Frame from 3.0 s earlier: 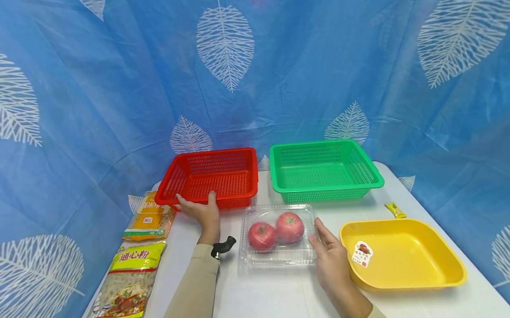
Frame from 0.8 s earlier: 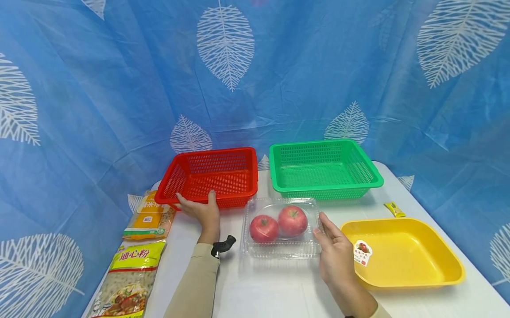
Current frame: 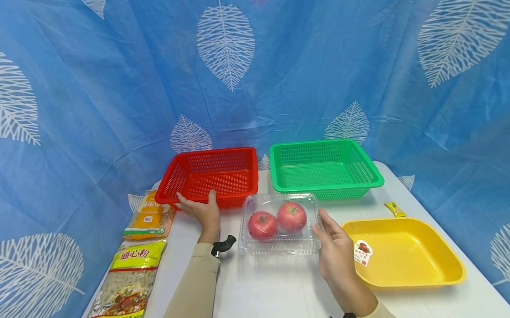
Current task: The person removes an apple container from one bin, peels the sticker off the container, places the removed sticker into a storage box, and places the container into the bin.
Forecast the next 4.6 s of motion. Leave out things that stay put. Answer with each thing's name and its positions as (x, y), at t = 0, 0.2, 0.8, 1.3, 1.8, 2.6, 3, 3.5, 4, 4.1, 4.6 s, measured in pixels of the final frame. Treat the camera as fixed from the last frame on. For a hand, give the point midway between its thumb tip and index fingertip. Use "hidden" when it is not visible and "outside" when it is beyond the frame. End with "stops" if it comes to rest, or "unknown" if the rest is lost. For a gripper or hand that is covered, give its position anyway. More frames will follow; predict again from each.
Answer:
clear plastic container with two apples: (280, 224) (279, 222) (281, 218) (281, 216) (281, 213) (280, 210) (279, 207) (277, 205) (277, 203) (276, 203) (274, 200)
right hand: (320, 218) (319, 216) (321, 212) (322, 210) (321, 206) (320, 202) (320, 199) (319, 197) (318, 195) (318, 194) (316, 191)

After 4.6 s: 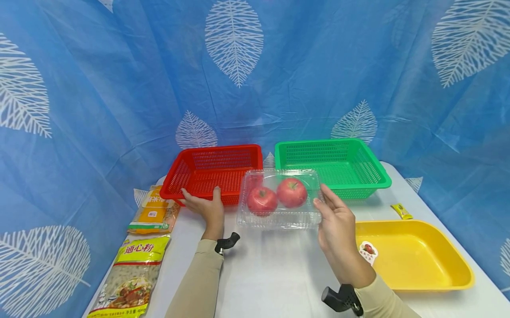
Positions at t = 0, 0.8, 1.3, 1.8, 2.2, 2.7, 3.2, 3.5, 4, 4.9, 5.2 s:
clear plastic container with two apples: (280, 199) (274, 195) (271, 192) (268, 189) (267, 188) (265, 185) (264, 183) (261, 181) (258, 180) stops
right hand: (322, 191) (316, 187) (313, 183) (309, 181) (308, 178) (306, 175) (303, 173) (300, 170) (296, 168) stops

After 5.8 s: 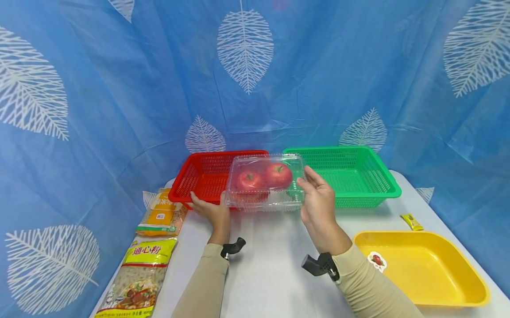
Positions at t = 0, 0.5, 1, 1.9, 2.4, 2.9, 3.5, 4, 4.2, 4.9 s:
right hand: (304, 172) (303, 172) (300, 171) (299, 171) (298, 171) (298, 171) (297, 170) (295, 170) stops

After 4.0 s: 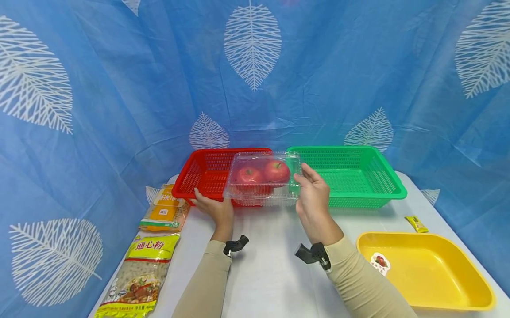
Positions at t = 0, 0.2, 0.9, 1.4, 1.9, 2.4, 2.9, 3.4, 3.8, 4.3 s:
clear plastic container with two apples: (265, 179) (264, 179) (263, 179) (261, 178) (260, 178) (257, 179) (256, 176) (256, 174) stops
right hand: (301, 169) (300, 168) (299, 168) (296, 168) (295, 168) (292, 168) (292, 166) (291, 163) (290, 161) (288, 159)

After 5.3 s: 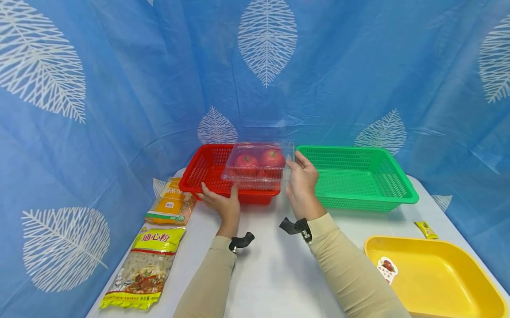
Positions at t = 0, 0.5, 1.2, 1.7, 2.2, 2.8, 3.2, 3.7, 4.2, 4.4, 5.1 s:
clear plastic container with two apples: (259, 165) (256, 164) (250, 161) (246, 161) (242, 161) (239, 162) (236, 165) (236, 168) stops
right hand: (293, 155) (290, 152) (283, 150) (278, 151) (273, 150) (268, 151) (266, 154) (263, 157) (260, 158) (260, 160) (261, 166)

